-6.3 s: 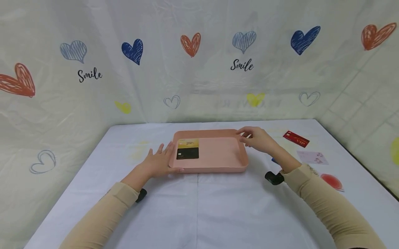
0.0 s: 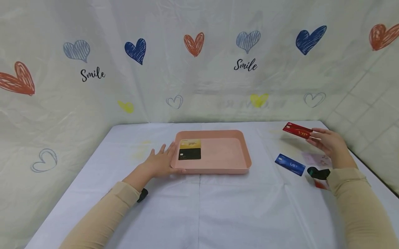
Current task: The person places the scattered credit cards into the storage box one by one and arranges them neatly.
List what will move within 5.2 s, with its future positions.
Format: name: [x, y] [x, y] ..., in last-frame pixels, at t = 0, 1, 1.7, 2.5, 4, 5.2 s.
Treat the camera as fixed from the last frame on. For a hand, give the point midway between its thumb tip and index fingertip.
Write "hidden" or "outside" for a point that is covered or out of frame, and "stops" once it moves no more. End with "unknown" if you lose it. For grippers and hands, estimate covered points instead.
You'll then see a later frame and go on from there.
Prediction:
red VIP card: [298, 131] [278, 127] [260, 129] [240, 139] [205, 151] [193, 160]
right hand: [317, 130] [296, 125] [277, 126] [257, 134] [221, 145] [207, 154]

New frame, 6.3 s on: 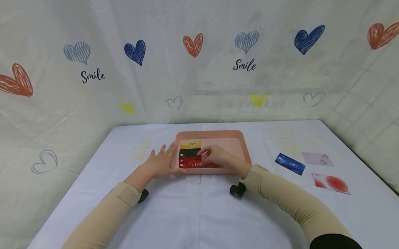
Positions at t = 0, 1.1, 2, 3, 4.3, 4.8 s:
right hand: [203, 159] [204, 163] [205, 163] [204, 160] [244, 150] [261, 148]

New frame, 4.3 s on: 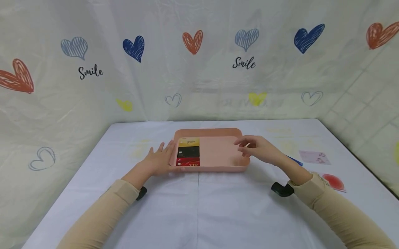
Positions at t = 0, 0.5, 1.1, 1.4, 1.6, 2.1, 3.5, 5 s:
blue VIP card: [296, 162] [296, 162] [296, 162] [296, 162] [296, 162] [296, 162] [287, 162] hidden
right hand: [242, 148] [260, 146] [276, 148] [281, 150] [285, 152] [292, 157] [302, 166] unknown

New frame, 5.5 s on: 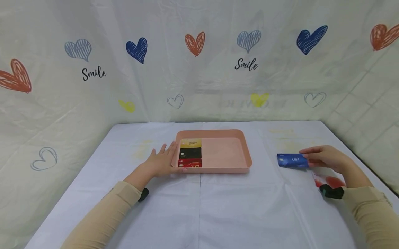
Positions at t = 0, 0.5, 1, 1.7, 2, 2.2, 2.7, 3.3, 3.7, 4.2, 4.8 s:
blue VIP card: [293, 160] [294, 147] [290, 140] [274, 136] [265, 139] [260, 141] [248, 141] [232, 142] [222, 145] [214, 144] [211, 141]
right hand: [309, 155] [312, 144] [309, 137] [292, 132] [283, 135] [278, 136] [265, 137] [248, 137] [238, 138] [230, 138] [225, 135]

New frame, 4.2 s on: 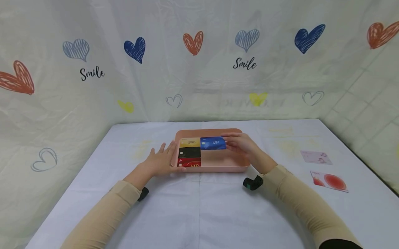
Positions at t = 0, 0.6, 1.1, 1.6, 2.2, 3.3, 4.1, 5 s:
right hand: [228, 137] [224, 134] [224, 132] [224, 132] [225, 133] [225, 140] [222, 144] [223, 143]

